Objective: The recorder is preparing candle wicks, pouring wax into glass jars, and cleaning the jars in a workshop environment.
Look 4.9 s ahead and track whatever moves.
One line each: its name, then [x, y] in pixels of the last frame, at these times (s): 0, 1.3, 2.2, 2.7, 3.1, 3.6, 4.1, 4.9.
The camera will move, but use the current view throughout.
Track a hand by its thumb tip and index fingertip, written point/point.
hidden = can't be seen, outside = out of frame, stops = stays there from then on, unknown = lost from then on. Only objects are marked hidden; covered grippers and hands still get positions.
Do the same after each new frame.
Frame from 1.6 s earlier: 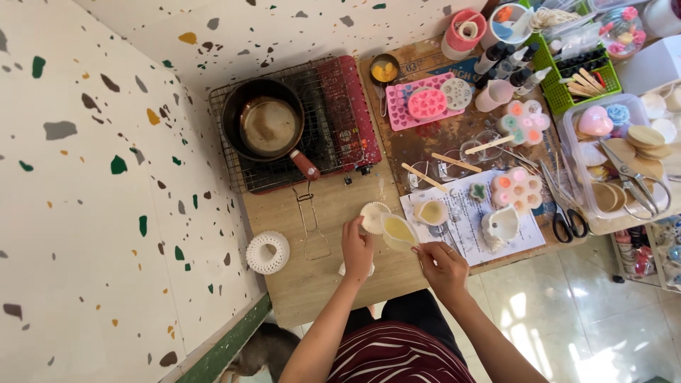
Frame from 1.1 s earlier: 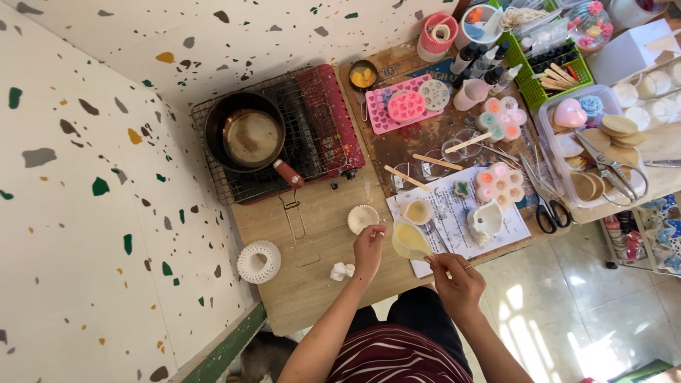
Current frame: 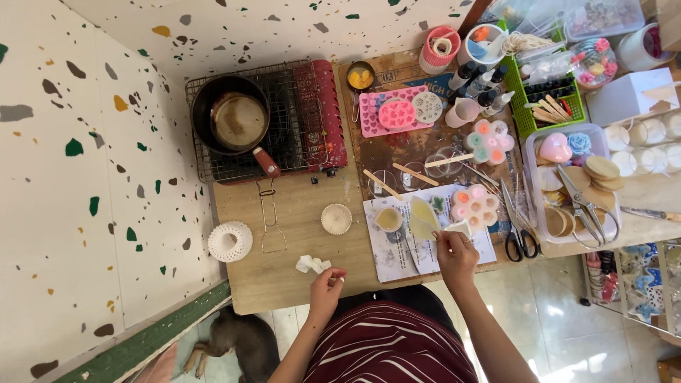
translucent plastic measuring cup of yellow wax: [424, 219] [424, 212] [431, 208] [450, 216] [425, 206] [413, 197] [412, 196] [413, 188]
left hand: [341, 280]/[344, 272] [341, 284]/[344, 278] [342, 287]/[344, 282] [345, 286]/[348, 279] [341, 290]/[344, 284] [337, 295]/[340, 288] stops
right hand: [437, 233]/[441, 235] [435, 223]/[441, 225] [444, 224]/[448, 228] [469, 231]/[474, 236] [444, 216]/[451, 218] [431, 202]/[438, 202] [427, 198]/[434, 199] [435, 198]/[441, 199]

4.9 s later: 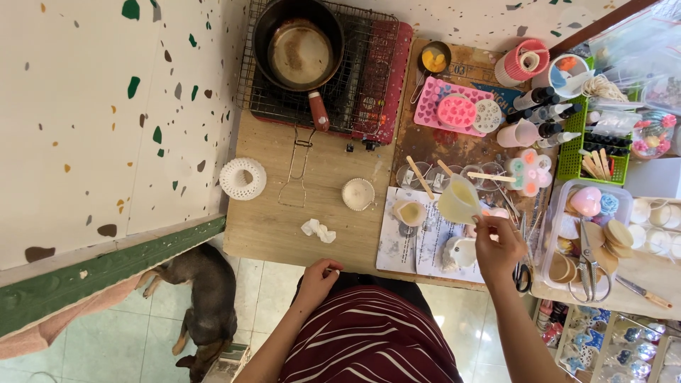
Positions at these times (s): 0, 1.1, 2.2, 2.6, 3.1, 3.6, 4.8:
translucent plastic measuring cup of yellow wax: [459, 200] [350, 193] [369, 205] stops
left hand: [336, 273]/[340, 268] [268, 286]/[273, 283] [304, 279]/[306, 271] [404, 313]/[406, 302] outside/[652, 374] [647, 342]/[669, 337] outside
right hand: [477, 217]/[483, 221] [362, 208]/[366, 213] [377, 244]/[389, 232] [462, 310]/[466, 302] [624, 359]/[584, 336] [608, 348]/[619, 334] outside

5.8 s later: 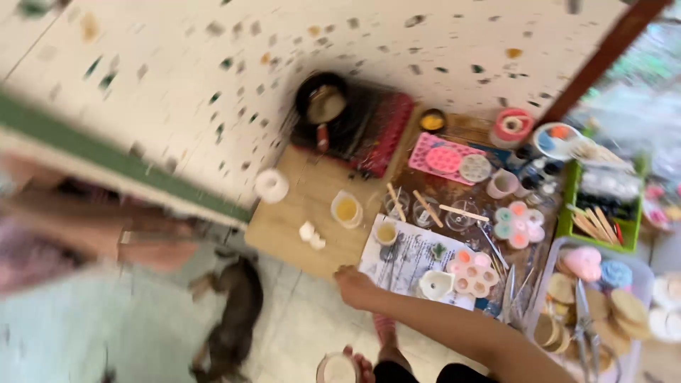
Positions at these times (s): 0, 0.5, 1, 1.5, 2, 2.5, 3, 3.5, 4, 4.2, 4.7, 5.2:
crumpled white tissue: [312, 235] [321, 250] [375, 248] [499, 242] [506, 231] [574, 238] [587, 226] [650, 231] [668, 239] [664, 238] [669, 241] [673, 242]
glass jar with white wax and wick: hidden hidden hidden [439, 245] [473, 240] [482, 230] [531, 241] [558, 235] [586, 244] [587, 242] [601, 245] [604, 246]
right hand: [343, 289]/[337, 283] [320, 273]/[318, 267] [362, 324]/[353, 307] [501, 261]/[513, 239] [493, 239]/[498, 216] [564, 233]/[572, 222] [567, 235]/[575, 214] [673, 248]/[646, 233] [618, 238]/[662, 227] [613, 234]/[656, 227] [618, 243]/[671, 239] [629, 247]/outside

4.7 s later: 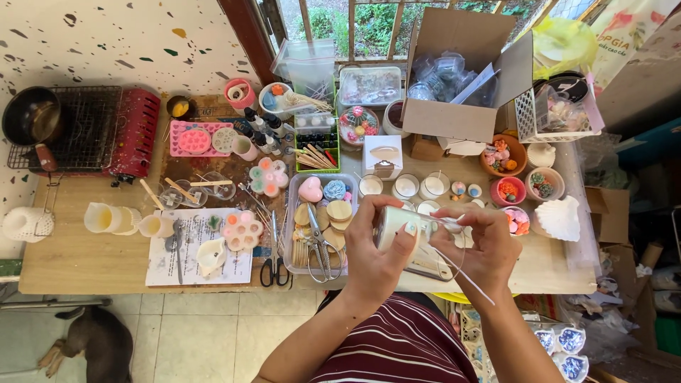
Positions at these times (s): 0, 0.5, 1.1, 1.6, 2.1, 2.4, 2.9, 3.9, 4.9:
crumpled white tissue: [454, 228] [454, 231] [454, 224] [434, 225] [439, 221] [444, 219] [443, 212] [481, 205] [455, 215]
glass jar with white wax and wick: [415, 240] [416, 241] [413, 235] [411, 234] [416, 234] [405, 224] [412, 229] [409, 227] [422, 231]
left hand: [410, 226]/[397, 207] [412, 229]/[399, 210] [409, 220]/[399, 205] [405, 213]/[399, 203] [405, 213]/[402, 204] [392, 200]/[391, 197] [398, 204]/[400, 204] [375, 196]/[388, 194] [410, 214]/[402, 205]
right hand: [433, 228]/[464, 217] [439, 231]/[472, 229] [433, 222]/[476, 222] [443, 221]/[475, 226] [429, 228]/[446, 203] [443, 231]/[457, 211] [436, 224]/[452, 198] [494, 204]/[508, 197] [458, 219]/[488, 223]

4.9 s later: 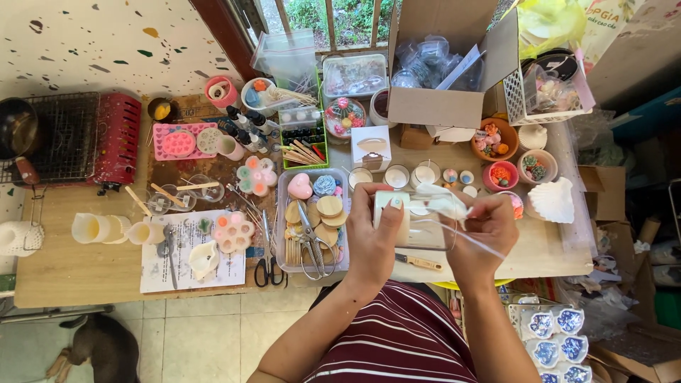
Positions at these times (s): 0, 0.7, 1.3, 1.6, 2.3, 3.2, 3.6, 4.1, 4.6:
crumpled white tissue: [444, 201] [459, 217] [428, 215] [425, 214] [421, 231] [426, 259] [454, 264] [420, 314] [417, 252]
glass jar with white wax and wick: [410, 220] [408, 230] [408, 231] [412, 232] [405, 249] [396, 260] [403, 278] [388, 260] [396, 262]
left hand: [395, 204]/[388, 195] [377, 197]/[394, 198] [379, 198]/[393, 198] [393, 207]/[396, 210] [397, 266]/[391, 214] [385, 258]/[390, 221] [376, 245]/[413, 233] [372, 228]/[397, 221] [378, 223]/[407, 222]
right hand: [446, 206]/[477, 207] [457, 219]/[471, 207] [444, 236]/[447, 212] [435, 223]/[444, 197] [420, 238]/[414, 236] [436, 261]/[432, 239] [450, 260]/[451, 237] [441, 311]/[427, 300] [431, 250]/[413, 239]

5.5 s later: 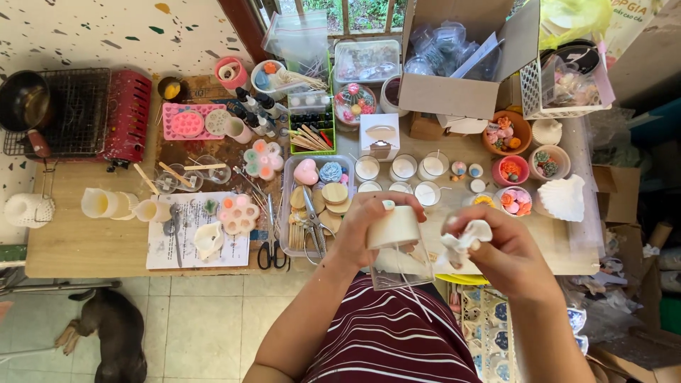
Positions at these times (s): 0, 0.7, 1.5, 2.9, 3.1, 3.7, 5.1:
crumpled white tissue: [465, 240] [445, 281] [458, 247] [433, 335] [473, 239] [507, 215] [494, 218]
glass jar with white wax and wick: [398, 246] [393, 229] [398, 239] [409, 236] [410, 238] [422, 211] [450, 227]
left hand: [385, 207]/[417, 212] [381, 189]/[408, 197] [391, 195]/[419, 204] [408, 195]/[433, 206] [408, 190]/[440, 206] [400, 177]/[428, 186] [435, 191]/[444, 189]
right hand: [474, 243]/[461, 232] [452, 274]/[436, 270] [474, 244]/[473, 227] [454, 317]/[442, 315] [482, 253]/[476, 247] [509, 230]/[511, 220] [501, 228]/[501, 204]

